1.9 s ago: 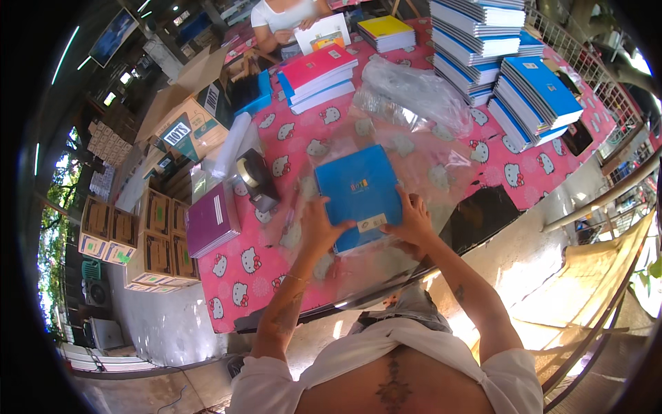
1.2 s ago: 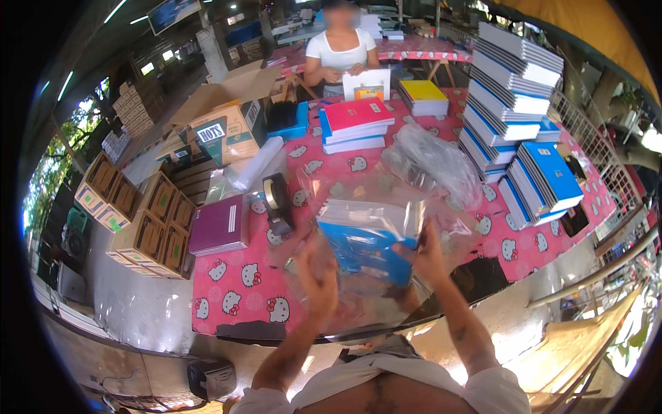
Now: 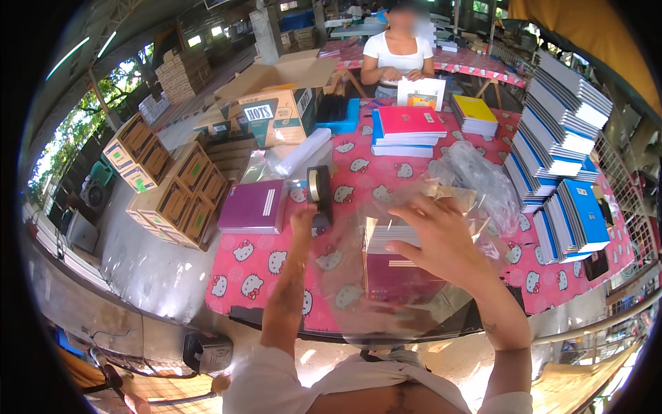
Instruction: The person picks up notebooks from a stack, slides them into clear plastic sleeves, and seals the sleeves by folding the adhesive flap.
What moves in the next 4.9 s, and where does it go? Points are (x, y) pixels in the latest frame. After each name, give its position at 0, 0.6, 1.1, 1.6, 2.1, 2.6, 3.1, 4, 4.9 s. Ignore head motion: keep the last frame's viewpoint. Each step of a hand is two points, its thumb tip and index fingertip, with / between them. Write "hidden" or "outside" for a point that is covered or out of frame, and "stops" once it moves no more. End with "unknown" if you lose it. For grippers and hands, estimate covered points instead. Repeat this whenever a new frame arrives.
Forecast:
plastic-wrapped notebook bundle with blue and purple covers: (403, 259) (405, 269) (412, 268) (412, 269) (416, 264) (410, 266) (409, 273) (412, 266) (405, 267)
left hand: (317, 209)/(315, 207) (366, 198)/(373, 190) (402, 210)/(408, 207) (415, 242)/(422, 237) (427, 228)/(429, 218) (389, 239)/(396, 216) (390, 259)/(392, 243) (321, 208)/(319, 208) (394, 251)/(395, 253)
right hand: (395, 246)/(400, 214) (366, 232)/(377, 215) (456, 274)/(475, 239) (432, 297)/(419, 258) (432, 207)/(431, 196) (444, 246)/(428, 219) (430, 261)/(435, 250) (437, 239)/(436, 227) (429, 244)/(429, 223)

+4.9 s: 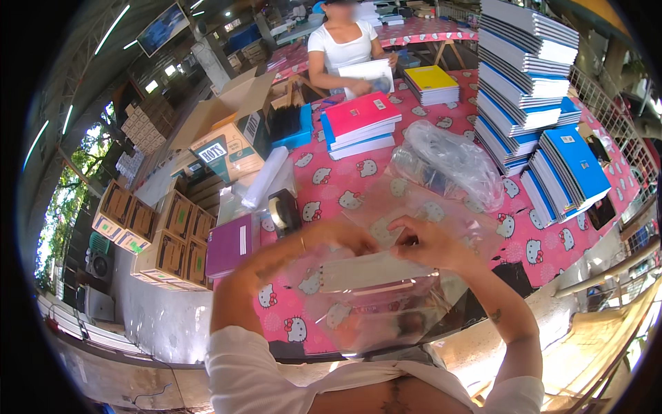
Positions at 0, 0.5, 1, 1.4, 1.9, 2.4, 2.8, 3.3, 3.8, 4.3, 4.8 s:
plastic-wrapped notebook bundle with blue and purple covers: (379, 282) (376, 270) (217, 246) (225, 238) stops
bundle of blue spiral notebooks: (573, 166) (573, 166) (573, 166) (573, 166) (573, 166) (573, 166) (576, 167) (541, 202) (376, 299) (391, 294) (385, 292)
clear plastic sheet: (398, 259) (398, 259) (382, 259) (380, 255) (374, 256) (385, 246) stops
left hand: (365, 265)/(370, 265) (360, 308)/(358, 288) (207, 265)/(212, 260) (215, 251)/(222, 252) (207, 255)/(200, 272) (549, 169)/(533, 159) (550, 136)/(544, 142) (516, 158)/(497, 136) (342, 315)/(326, 272) (388, 313)/(350, 268) (369, 307)/(351, 271)
right hand: (396, 254)/(393, 230) (412, 272)/(416, 229) (371, 302)/(375, 265) (387, 315)/(377, 277) (385, 291)/(375, 255) (609, 186)/(598, 195) (602, 181)/(598, 185) (584, 276)/(589, 226) (412, 313)/(422, 271) (401, 312)/(426, 263) (416, 306)/(427, 259)

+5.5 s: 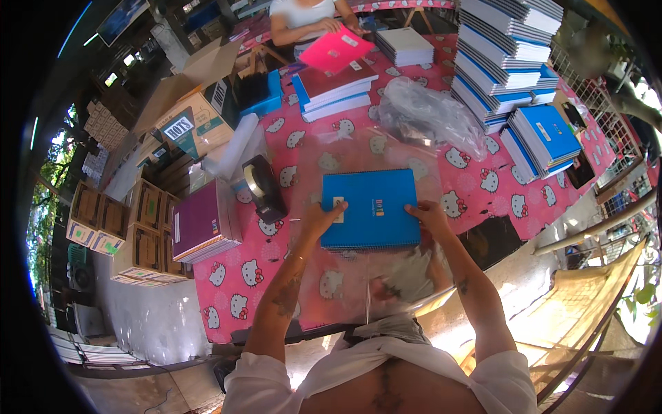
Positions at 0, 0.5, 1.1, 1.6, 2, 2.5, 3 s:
clear plastic sheet: (367, 223) (367, 223) (369, 232) (366, 223) (368, 213) (373, 207) (368, 202)
left hand: (346, 205)/(335, 210) (343, 201)/(333, 205) (320, 295)/(320, 290) (306, 256)/(299, 242) (300, 179)/(300, 181) (363, 144)/(361, 140) (358, 147)/(357, 143)
right hand: (408, 206)/(409, 207) (407, 203)/(410, 205) (397, 292)/(399, 285) (422, 253)/(421, 237) (351, 261)/(353, 233) (349, 265)/(352, 236) (349, 265)/(349, 237)

